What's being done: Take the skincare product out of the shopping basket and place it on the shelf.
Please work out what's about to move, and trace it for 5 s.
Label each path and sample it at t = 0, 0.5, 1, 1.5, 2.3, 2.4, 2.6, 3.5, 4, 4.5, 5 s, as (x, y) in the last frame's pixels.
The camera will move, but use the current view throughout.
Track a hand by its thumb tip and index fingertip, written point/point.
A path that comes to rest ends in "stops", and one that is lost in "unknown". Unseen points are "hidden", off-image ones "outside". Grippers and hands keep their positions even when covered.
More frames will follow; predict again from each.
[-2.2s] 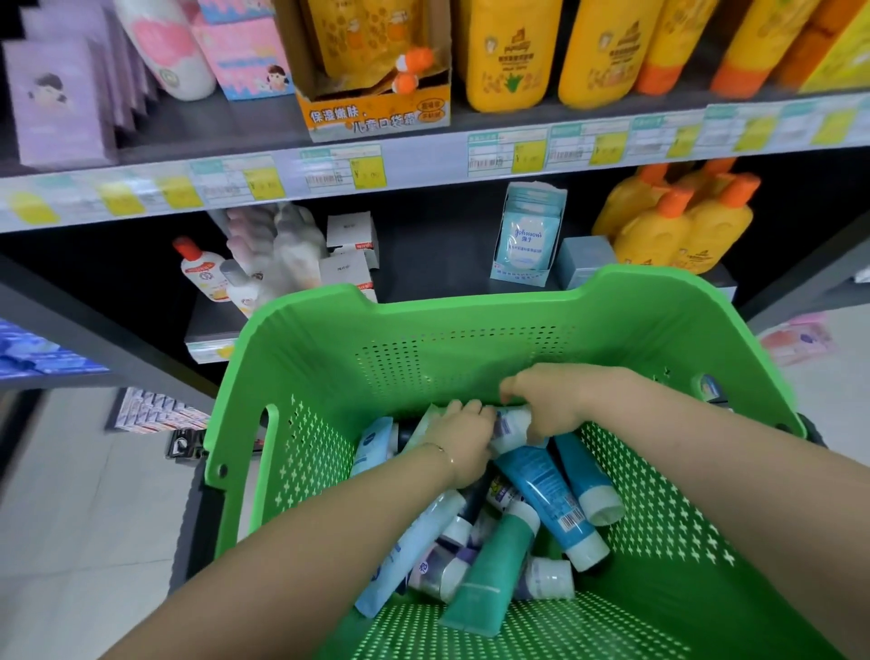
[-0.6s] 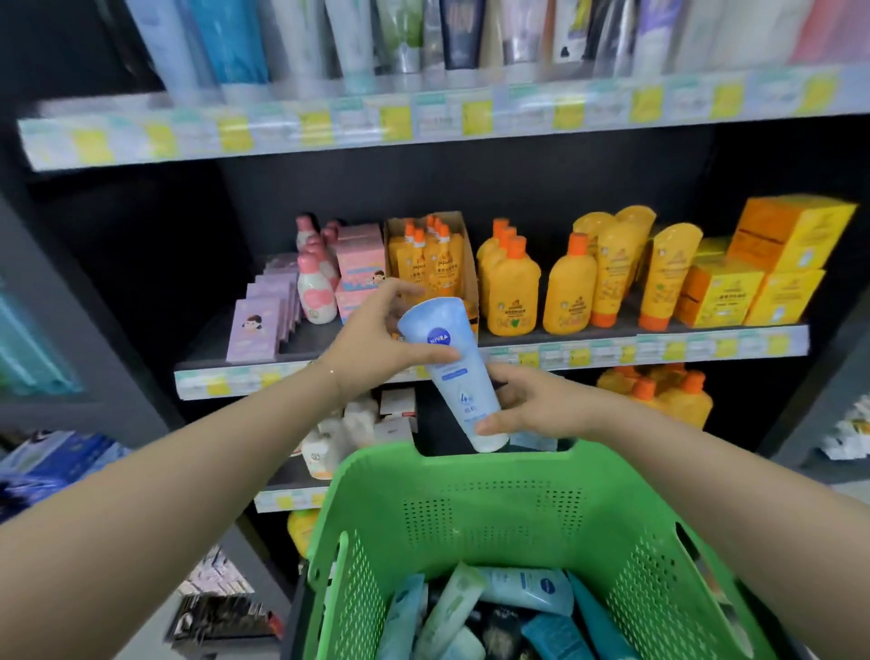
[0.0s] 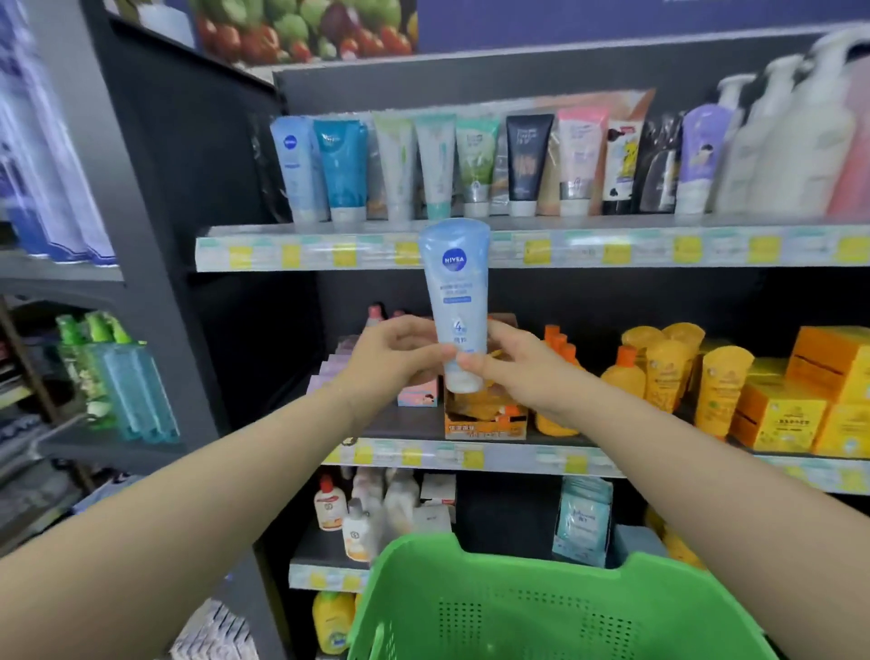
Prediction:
light blue Nivea tube: (458, 302) (393, 232) (312, 149) (282, 140) (294, 170) (295, 172) (297, 173) (291, 165) stops
left hand: (452, 349)/(449, 337) (390, 274)/(385, 268) (303, 187)/(299, 185) (285, 167)/(271, 153) (296, 189)/(287, 176) (298, 192)/(287, 179) (299, 195)/(282, 180) (328, 200)/(323, 176) (437, 355)/(432, 330) (494, 518)/(493, 496) outside
right hand: (456, 351)/(449, 320) (390, 278)/(406, 252) (310, 178)/(318, 170) (277, 159)/(289, 149) (308, 187)/(297, 184) (308, 189)/(298, 187) (306, 193)/(298, 190) (336, 186)/(349, 178) (442, 316)/(450, 305) (522, 514)/(531, 500) outside

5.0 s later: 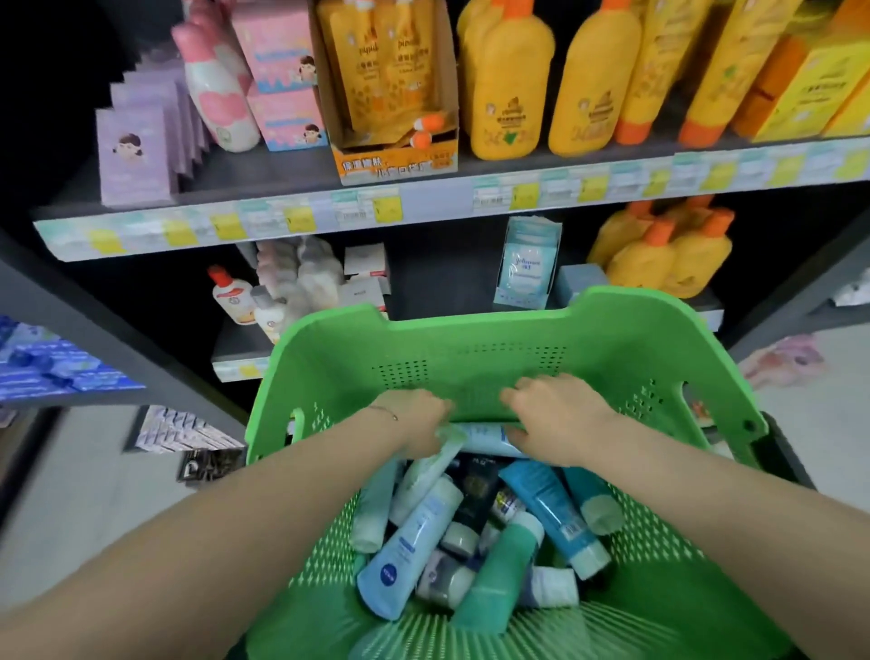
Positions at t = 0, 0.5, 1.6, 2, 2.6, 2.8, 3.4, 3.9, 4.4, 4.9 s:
white and pale green tube: (424, 476) (432, 462) (487, 376) (487, 236) outside outside hidden hidden outside outside
left hand: (436, 431)/(440, 415) (443, 469)/(428, 444) (496, 374)/(477, 346) (499, 266)/(504, 184) outside outside outside unknown
right hand: (504, 418)/(509, 401) (496, 425)/(500, 404) (491, 402)/(480, 354) (488, 271)/(471, 217) outside outside unknown

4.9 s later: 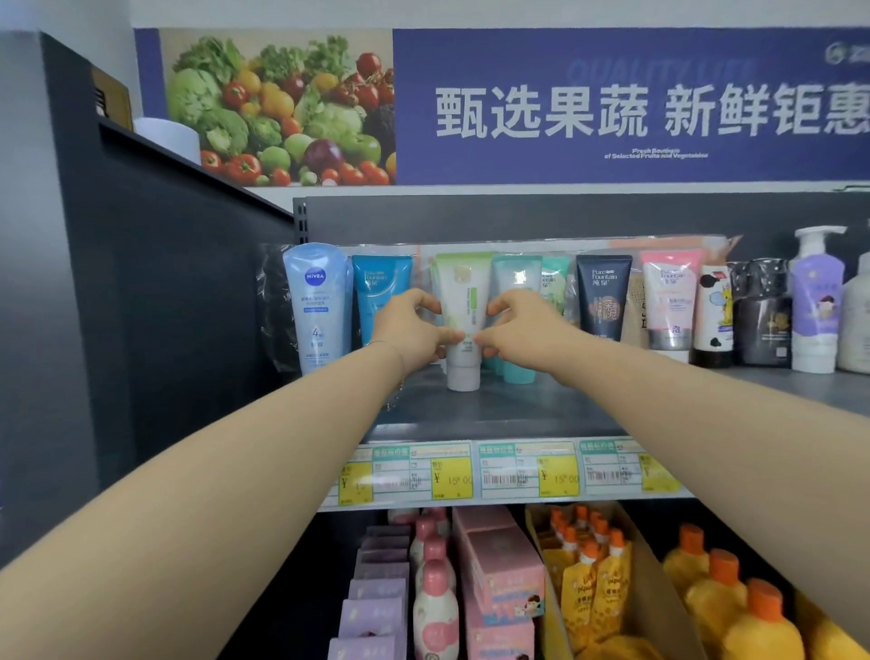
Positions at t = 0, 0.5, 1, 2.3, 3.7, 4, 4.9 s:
white and pale green tube: (464, 318) (464, 319) (464, 297) stops
left hand: (465, 335)/(445, 311) (469, 340)/(433, 324) (487, 356)/(482, 346) outside unknown
right hand: (478, 336)/(487, 329) (488, 348)/(489, 338) (539, 343)/(536, 334) outside outside outside outside

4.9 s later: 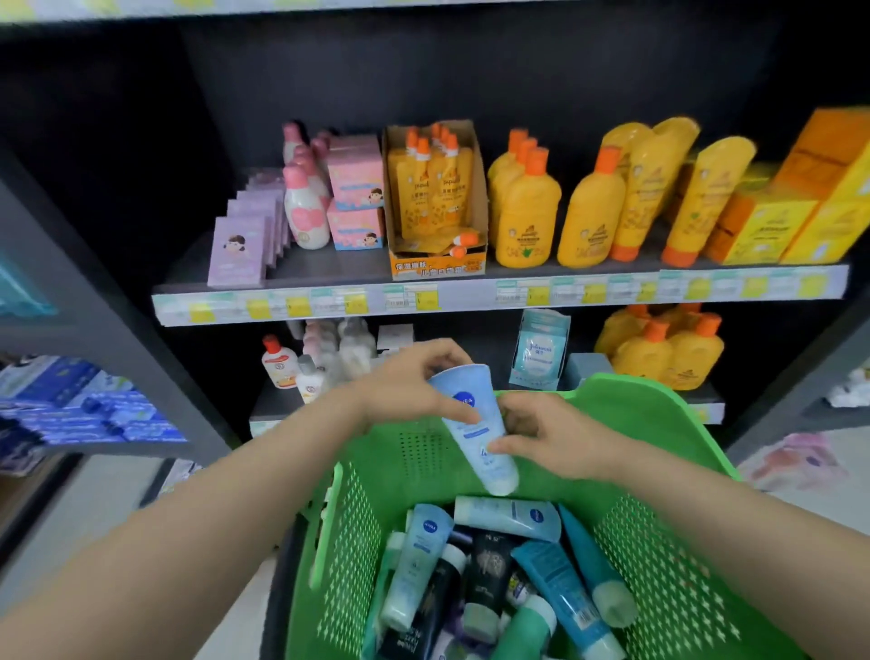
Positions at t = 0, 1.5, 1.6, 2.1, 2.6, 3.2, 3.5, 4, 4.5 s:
light blue Nivea tube: (474, 427) outside outside outside outside outside outside outside outside
left hand: (477, 415)/(471, 377) (238, 29)/outside outside outside outside outside outside outside (302, 135)/(281, 95)
right hand: (480, 443)/(487, 429) outside outside outside outside outside outside outside (338, 99)/(347, 77)

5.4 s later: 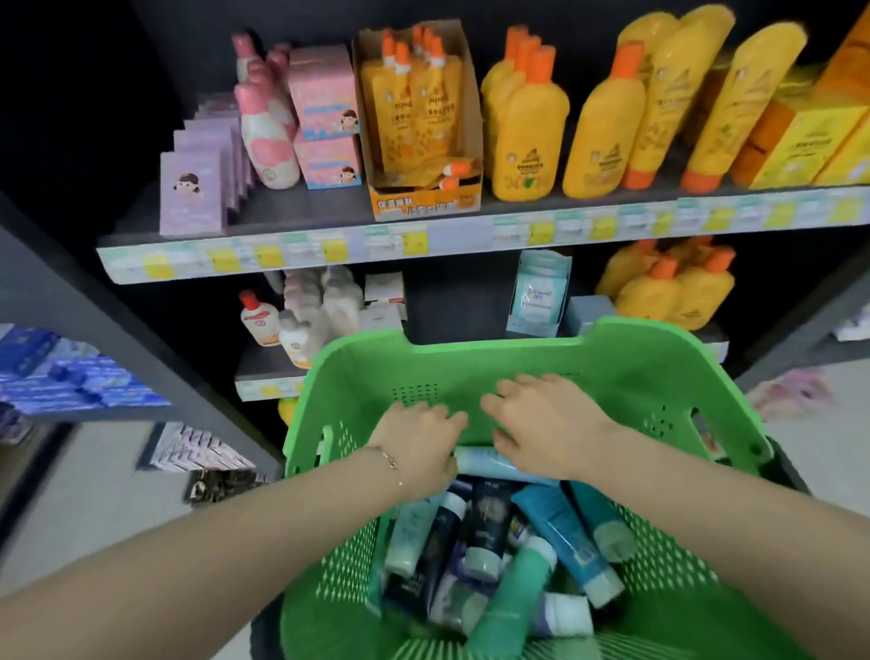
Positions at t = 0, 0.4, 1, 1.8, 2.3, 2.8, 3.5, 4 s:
dark navy tube with white cap: (488, 527) (488, 527) (493, 517) (486, 452) (462, 385) (439, 257) outside outside
left hand: (454, 448)/(453, 421) (465, 492)/(451, 479) (501, 544)/(484, 545) (492, 431)/(472, 453) (471, 351)/(460, 384) (448, 267)/(455, 252) (401, 8)/outside outside
right hand: (496, 430)/(496, 413) (502, 456)/(502, 440) (506, 451)/(508, 435) (521, 468)/(499, 416) (504, 402)/(501, 366) (510, 234)/(438, 144) outside outside

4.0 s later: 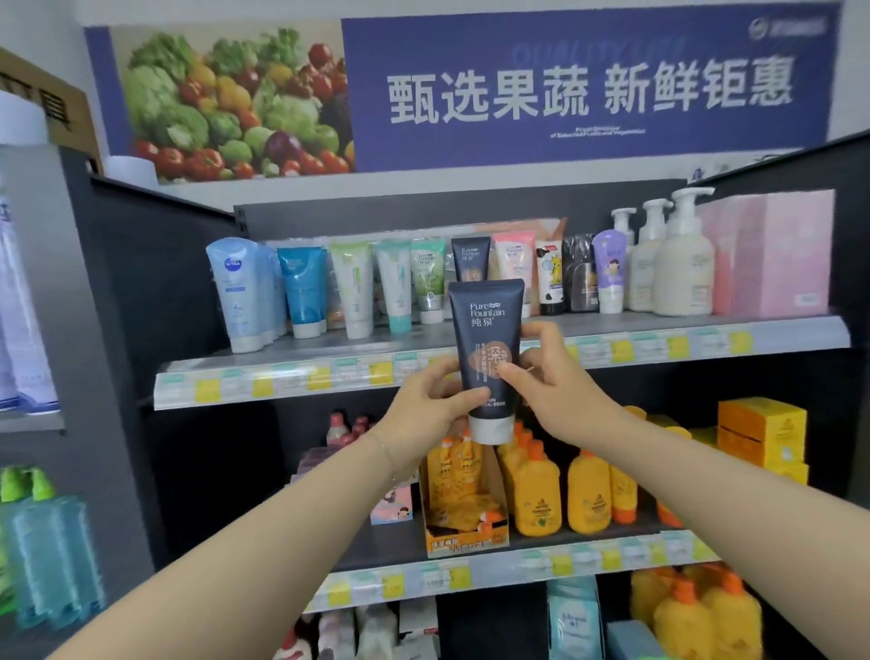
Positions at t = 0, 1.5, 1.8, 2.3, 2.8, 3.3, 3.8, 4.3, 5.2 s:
dark navy tube with white cap: (488, 358) (470, 266) (468, 279) (467, 284) (465, 285) (460, 273) (460, 273) (460, 273) hidden
left hand: (484, 391)/(483, 362) (481, 278)/(461, 263) (477, 294)/(461, 282) (477, 298)/(463, 286) (464, 293)/(459, 281) (459, 286)/(456, 280) (504, 395)/(494, 376) (540, 560)/(526, 530) outside
right hand: (500, 357)/(509, 329) (498, 269)/(488, 261) (488, 283)/(485, 277) (480, 291)/(479, 285) (488, 279)/(489, 271) (493, 280)/(493, 271) (526, 380)/(526, 370) (568, 571)/(572, 556) outside

